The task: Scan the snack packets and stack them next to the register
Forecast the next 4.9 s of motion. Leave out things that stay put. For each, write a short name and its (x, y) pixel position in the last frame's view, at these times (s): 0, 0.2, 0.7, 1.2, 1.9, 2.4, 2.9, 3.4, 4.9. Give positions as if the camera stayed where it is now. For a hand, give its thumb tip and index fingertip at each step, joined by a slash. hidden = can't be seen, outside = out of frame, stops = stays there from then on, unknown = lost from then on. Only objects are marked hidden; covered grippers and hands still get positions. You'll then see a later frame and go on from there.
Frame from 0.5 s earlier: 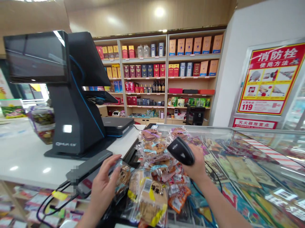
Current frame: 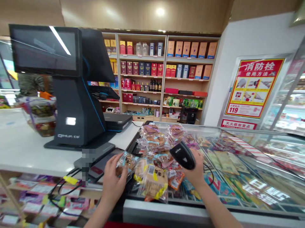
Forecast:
black handheld barcode scanner: (183, 155) (183, 164) (178, 165) (179, 166) (178, 168) (162, 176) (167, 178) (167, 177) (160, 176)
blue-trimmed snack packet: (127, 163) (128, 162) (131, 162) (129, 161) (123, 161) (133, 161) (101, 152) (95, 153) (90, 158)
yellow-trimmed snack packet: (141, 169) (141, 169) (141, 169) (141, 169) (141, 169) (141, 169) (141, 169) (141, 169) (134, 172)
left hand: (124, 165)/(123, 155) (129, 163)/(123, 153) (134, 167)/(125, 152) (136, 169)/(122, 152) (129, 166)/(117, 158) (133, 169)/(128, 169) (103, 153)/(92, 148) (88, 152)/(87, 152) (133, 169)/(127, 159)
right hand: (182, 159)/(183, 154) (183, 168)/(184, 161) (179, 171)/(180, 163) (179, 171)/(180, 162) (178, 172)/(179, 164) (166, 180)/(165, 172) (170, 180)/(168, 173) (170, 181)/(168, 173) (166, 180)/(163, 170)

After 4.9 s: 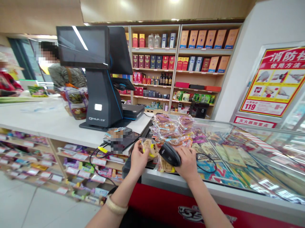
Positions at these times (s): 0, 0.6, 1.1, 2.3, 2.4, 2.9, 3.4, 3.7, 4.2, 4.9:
black handheld barcode scanner: (170, 155) (172, 154) (175, 154) (178, 153) (179, 152) (181, 153) (173, 156) (171, 160) (173, 158) (173, 157)
yellow-trimmed snack packet: (149, 148) (147, 146) (139, 139) (117, 131) (117, 131) (117, 131) (117, 131) (117, 131) (117, 131) hidden
yellow-trimmed snack packet: (165, 165) (165, 165) (165, 165) (165, 165) (168, 160) (158, 155) (147, 150) (149, 150) (144, 146) (118, 130)
left hand: (147, 147)/(142, 140) (145, 151)/(139, 143) (135, 142)/(126, 134) (165, 163)/(161, 150) (164, 164)/(162, 151) (152, 159)/(151, 148) (140, 154)/(136, 144) (144, 156)/(137, 146) (137, 149)/(132, 141) (115, 130)/(111, 124)
right hand: (175, 158)/(172, 150) (176, 157)/(174, 151) (178, 158)/(176, 152) (180, 155)/(180, 151) (180, 156)/(181, 151) (180, 156)/(182, 151) (172, 159)/(174, 153) (171, 161)/(173, 155) (171, 161)/(173, 155) (172, 160)/(175, 154)

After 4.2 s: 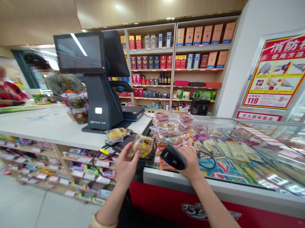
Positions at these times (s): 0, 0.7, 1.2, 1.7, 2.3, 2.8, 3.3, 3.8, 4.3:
black handheld barcode scanner: (173, 157) (173, 156) (183, 143) (183, 141) (185, 142) (184, 143) (183, 143) (186, 135) (184, 137)
purple-trimmed snack packet: (162, 118) (162, 118) (162, 118) (162, 118) (162, 118) (162, 118) (162, 118) (162, 118) (164, 124)
yellow-trimmed snack packet: (142, 146) (118, 131) (116, 131) (116, 131) (116, 131) (116, 131) hidden hidden hidden
blue-trimmed snack packet: (165, 127) (165, 127) (165, 127) (166, 128) (168, 131) (140, 125) (115, 129) stops
left hand: (137, 150)/(132, 142) (116, 132)/(111, 127) (162, 128)/(157, 128) (165, 133)/(158, 126) (165, 139)/(161, 134) (138, 130)/(131, 123) (111, 127)/(108, 124) (163, 131)/(157, 127) (165, 136)/(163, 125)
right hand: (171, 160)/(174, 154) (172, 158)/(175, 153) (184, 147)/(186, 142) (183, 145)/(186, 138) (184, 147)/(186, 141) (185, 148)/(186, 144) (184, 149)/(185, 143) (185, 138)/(187, 136) (184, 141)/(186, 138)

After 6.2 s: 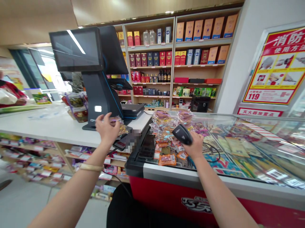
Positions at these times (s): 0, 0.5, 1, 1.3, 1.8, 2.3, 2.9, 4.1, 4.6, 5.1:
blue-trimmed snack packet: (166, 128) (166, 128) (167, 130) (165, 128) (156, 126) (138, 131) (135, 135) (135, 135) (135, 135) hidden
blue-trimmed snack packet: hidden hidden hidden hidden hidden (164, 135) (164, 135) (166, 134) (166, 134) (139, 132)
left hand: (119, 121)/(113, 115) (170, 133)/(167, 126) (167, 136)/(164, 127) (162, 136)/(159, 126) (154, 133)/(154, 122) (136, 138)/(131, 130) (133, 141)/(128, 137) (170, 144)/(164, 127) (167, 143)/(165, 127) (134, 130)/(131, 126)

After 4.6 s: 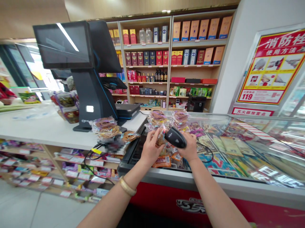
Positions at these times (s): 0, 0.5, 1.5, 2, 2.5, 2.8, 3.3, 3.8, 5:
blue-trimmed snack packet: (161, 135) (133, 133) (128, 135) (128, 135) (128, 135) (128, 135) hidden hidden hidden
blue-trimmed snack packet: hidden (156, 139) (156, 139) (156, 138) (158, 136) (149, 132) (128, 133) (125, 131) (125, 131)
purple-trimmed snack packet: (157, 115) (157, 115) (157, 115) (157, 115) (157, 115) (157, 115) (157, 115) (157, 115) (156, 123)
left hand: (162, 144)/(160, 128) (128, 132)/(126, 127) (155, 142)/(149, 135) (157, 142)/(153, 132) (159, 144)/(156, 132) (150, 138)/(144, 128) (125, 132)/(122, 131) (154, 117)/(146, 110) (151, 127)/(151, 130)

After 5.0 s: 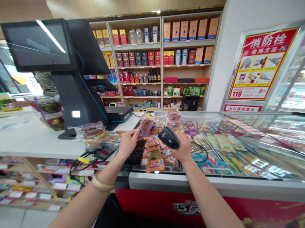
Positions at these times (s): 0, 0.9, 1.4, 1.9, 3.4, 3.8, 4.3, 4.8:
black handheld barcode scanner: (169, 137) (168, 139) (168, 139) (167, 138) (172, 136) (171, 135) (174, 121) (174, 129)
purple-trimmed snack packet: (149, 126) (125, 131) (114, 134) (114, 134) hidden hidden hidden hidden
yellow-trimmed snack packet: hidden (148, 119) (148, 119) (149, 118) (116, 132) stops
right hand: (171, 142)/(171, 137) (170, 143)/(170, 137) (169, 142)/(170, 138) (170, 142)/(170, 138) (174, 141)/(174, 137) (173, 140)/(173, 137) (174, 126)/(174, 124) (175, 132)/(176, 131)

